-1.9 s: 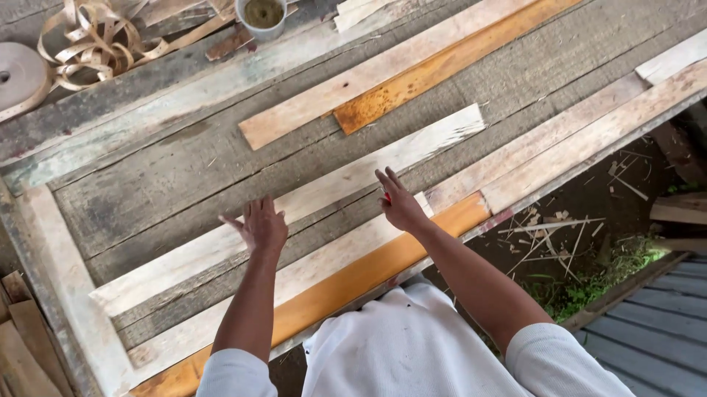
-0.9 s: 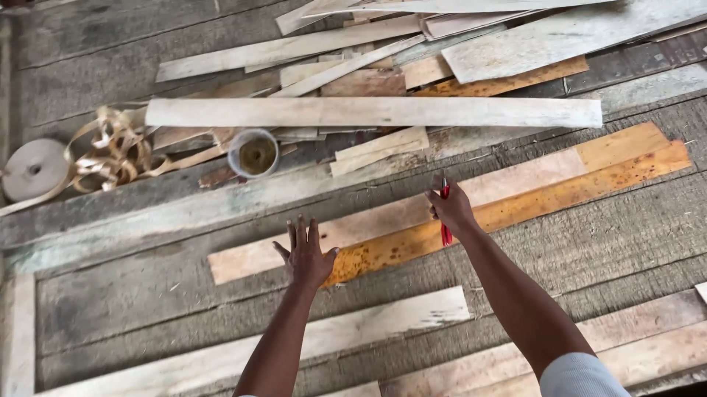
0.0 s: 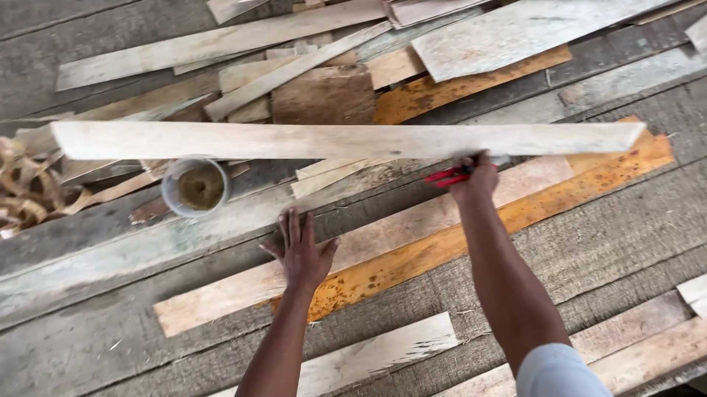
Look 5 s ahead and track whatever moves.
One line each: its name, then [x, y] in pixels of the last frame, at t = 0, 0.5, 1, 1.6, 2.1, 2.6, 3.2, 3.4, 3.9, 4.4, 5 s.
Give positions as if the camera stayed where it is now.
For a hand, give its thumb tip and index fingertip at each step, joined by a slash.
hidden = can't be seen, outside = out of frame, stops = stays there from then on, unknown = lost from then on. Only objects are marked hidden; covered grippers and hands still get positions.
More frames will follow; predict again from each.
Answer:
red utility knife: [458, 173] [487, 191] [479, 235] [463, 258] [445, 276] [444, 281] [451, 292] [456, 306] [451, 290] [429, 276] [447, 290]
long pale veneer strip with a dark edge stain: [351, 140] [347, 137] [409, 225] [363, 257] [356, 290] [372, 292] [382, 288] [382, 297] [372, 289] [376, 291] [385, 287]
pinkish veneer strip with a knot: [370, 240] [370, 240] [370, 240] [370, 240] [370, 240] [370, 240] [370, 240] [370, 240] [370, 240] [373, 227] [381, 227]
plain orange veneer strip: [597, 160] [597, 160] [597, 160] [597, 160] [597, 160] [597, 160] [597, 160] [597, 160] [597, 160] [476, 195] [458, 222]
left hand: [338, 240]/[311, 211] [281, 231]/[270, 210] [278, 272]/[282, 269] [301, 304]/[299, 279] [319, 341]/[299, 319] [318, 359]/[315, 318] [319, 349]/[312, 313] [323, 349]/[326, 315] [317, 303]/[299, 266] [295, 271]/[296, 260] [303, 287]/[301, 278]
right hand: [489, 152]/[478, 155] [515, 172]/[507, 177] [499, 208]/[495, 216] [471, 222]/[473, 231] [439, 244]/[446, 246] [440, 245]/[448, 255] [455, 257]/[460, 268] [468, 272]/[471, 280] [443, 253]/[446, 254] [423, 241]/[431, 241] [423, 268]/[444, 258]

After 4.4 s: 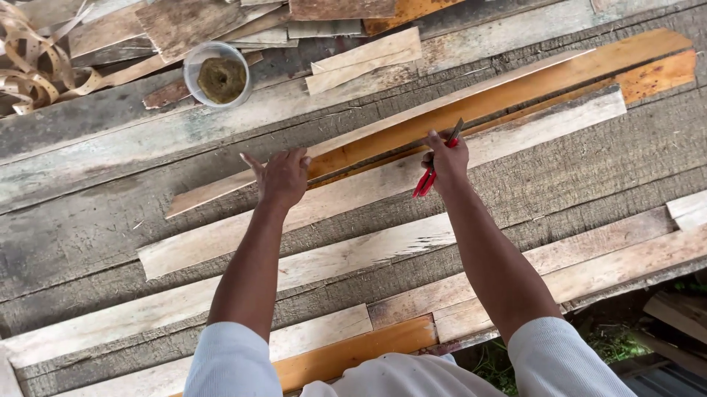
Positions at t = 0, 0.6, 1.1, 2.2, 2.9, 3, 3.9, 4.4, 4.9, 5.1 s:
red utility knife: [433, 169] [449, 185] [451, 203] [444, 265] [407, 308] [410, 317] [395, 327] [358, 315] [339, 323] [357, 308]
long pale veneer strip with a dark edge stain: [381, 182] [390, 179] [381, 181] [388, 232] [357, 278] [356, 281] [290, 320] [281, 330] [273, 327] [271, 324]
pinkish veneer strip with a knot: [381, 126] [378, 134] [337, 160] stops
plain orange veneer strip: [486, 103] [433, 139] outside stops
left hand: [304, 157]/[305, 150] [312, 174]/[310, 166] [335, 219]/[320, 184] [317, 280]/[301, 253] [297, 331]/[276, 306] [297, 329]/[277, 304] [242, 355]/[231, 326] [235, 357]/[223, 328] [229, 350]/[221, 322] [221, 350]/[214, 323]
right hand: [431, 133]/[438, 135] [428, 163]/[449, 156] [451, 165]/[471, 169] [416, 255]/[427, 238] [390, 301]/[388, 267] [394, 304]/[393, 276] [394, 301]/[397, 302] [355, 325]/[350, 299] [340, 336]/[325, 303] [372, 323]/[345, 290]

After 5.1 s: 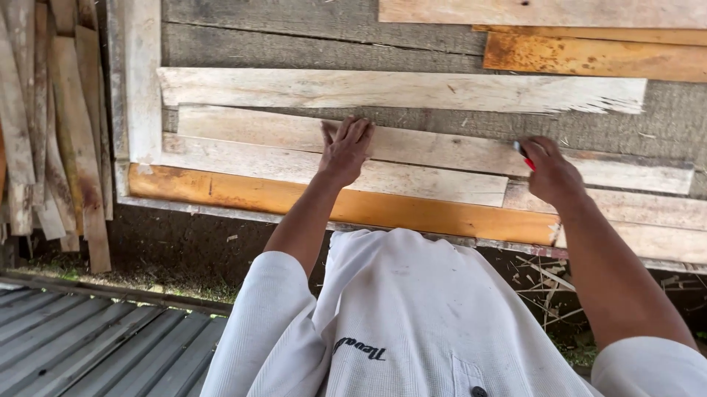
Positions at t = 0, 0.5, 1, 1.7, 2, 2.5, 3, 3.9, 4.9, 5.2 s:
red utility knife: [528, 161] [525, 163] [471, 115] [446, 82] [477, 119] [505, 152] [508, 140] [488, 137] [440, 149] [442, 149]
pale veneer strip with a split end: [398, 89] [398, 89] [398, 89] [380, 70] stops
long pale veneer strip with a dark edge stain: [425, 148] [418, 146] [411, 144] [402, 143] [404, 139] [410, 145] [413, 144] [400, 144] [390, 145] [389, 146]
left hand: [363, 155]/[372, 124] [359, 156]/[373, 122] [344, 122]/[330, 105] [334, 106]/[320, 81] [357, 138]/[351, 116] [351, 129]/[350, 121] [353, 124]/[351, 120] [331, 125]/[331, 120] [374, 157]/[376, 125] [373, 157]/[375, 124]
right hand: [538, 179]/[522, 140] [540, 174]/[522, 142] [470, 127]/[467, 89] [438, 95]/[438, 60] [462, 131]/[465, 98] [490, 160]/[503, 140] [494, 144]/[507, 135] [476, 142]/[487, 132] [432, 160]/[437, 130] [436, 161]/[442, 132]

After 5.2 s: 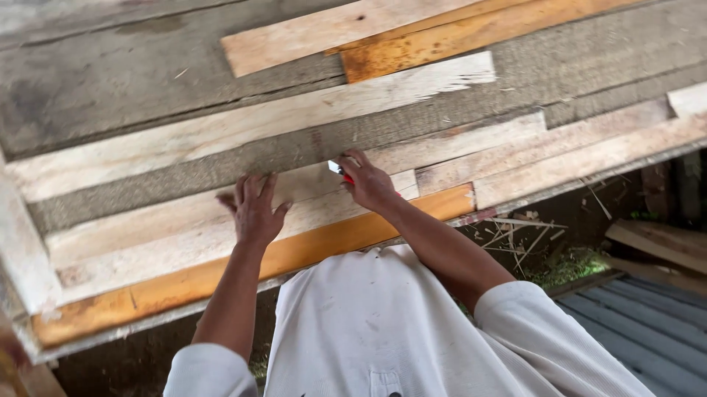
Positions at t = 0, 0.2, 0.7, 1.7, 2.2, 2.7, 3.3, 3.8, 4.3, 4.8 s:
red utility knife: [345, 175] [395, 162] [512, 151] [544, 148] [538, 150] [555, 164] [595, 160] [657, 150] [688, 123] [677, 100]
pale veneer strip with a split end: [254, 122] [254, 122] [254, 122] [254, 122] [254, 122] [254, 122] [303, 114] [523, 108] [595, 93] [586, 79]
long pale veneer strip with a dark edge stain: [304, 183] [301, 183] [325, 173] [318, 178] stops
left hand: [286, 206]/[275, 177] [288, 204]/[274, 175] [290, 202]/[274, 174] [475, 174]/[452, 147] [477, 172]/[453, 145] [420, 113]/[406, 74] [406, 94]/[403, 90] [654, 88]/[655, 85] [669, 77]/[665, 49] [618, 89]/[627, 48]
right hand: [344, 187]/[337, 161] [388, 168]/[392, 143] [505, 155]/[515, 135] [539, 154]/[548, 126] [529, 158]/[536, 129] [544, 164]/[557, 140] [587, 157]/[591, 135] [666, 121]/[650, 114] outside/[706, 94] [705, 65]/[703, 72]

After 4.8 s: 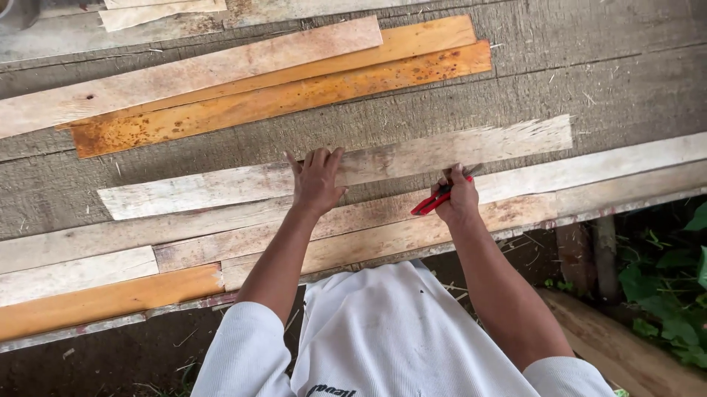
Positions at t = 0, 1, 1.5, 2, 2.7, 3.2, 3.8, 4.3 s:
red utility knife: [437, 197] [497, 171] [504, 150] [509, 172] [541, 174] [553, 177] [567, 176] [552, 153]
pale veneer strip with a split end: [342, 168] [443, 138] [479, 116] [461, 139] [500, 141] [506, 142] [509, 148] [512, 149]
left hand: [344, 187]/[341, 148] [421, 163]/[413, 115] [400, 152]/[405, 130] [399, 181]/[395, 158] [429, 180]/[429, 149] [434, 181]/[431, 149] [433, 183]/[430, 155] [434, 188]/[431, 157]
right hand: [459, 165]/[459, 171] [514, 137]/[506, 145] [545, 118]/[517, 125] [519, 145]/[518, 148] [555, 152]/[558, 152] [558, 153]/[564, 152] [555, 161]/[566, 160] [542, 157]/[550, 131]

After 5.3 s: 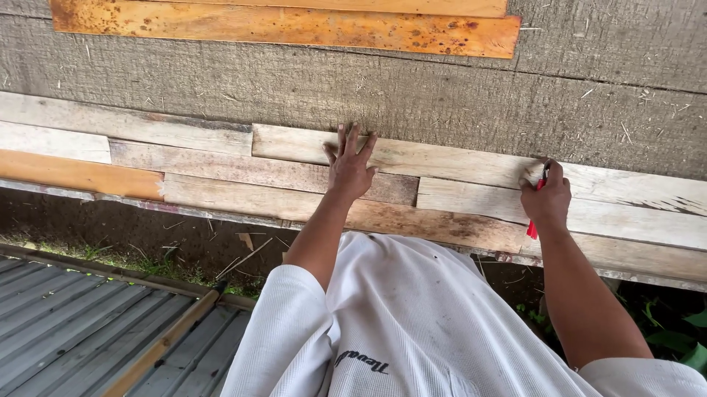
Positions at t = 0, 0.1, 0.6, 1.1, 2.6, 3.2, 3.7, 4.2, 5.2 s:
red utility knife: [538, 198] [538, 198] [540, 197] [539, 197] [609, 215] [644, 241] [633, 233] [630, 229] [621, 177]
pale veneer strip with a split end: [475, 167] [476, 168] [474, 166] [473, 166] [477, 168] [506, 171] [491, 169] [489, 167] [503, 163]
left hand: [376, 169]/[376, 135] [376, 169]/[375, 134] [381, 172]/[381, 134] [381, 171]/[381, 135] [392, 172]/[389, 133] [582, 200]/[597, 168] [571, 193]/[587, 165] [577, 193]/[604, 157] [588, 187]/[624, 159]
right hand: [523, 182]/[547, 164] [523, 182]/[547, 163] [529, 180]/[553, 165] [529, 180]/[555, 163] [601, 212]/[627, 197] [638, 222]/[635, 213] [634, 215]/[633, 202] [632, 212]/[621, 209] [619, 183]/[618, 188]

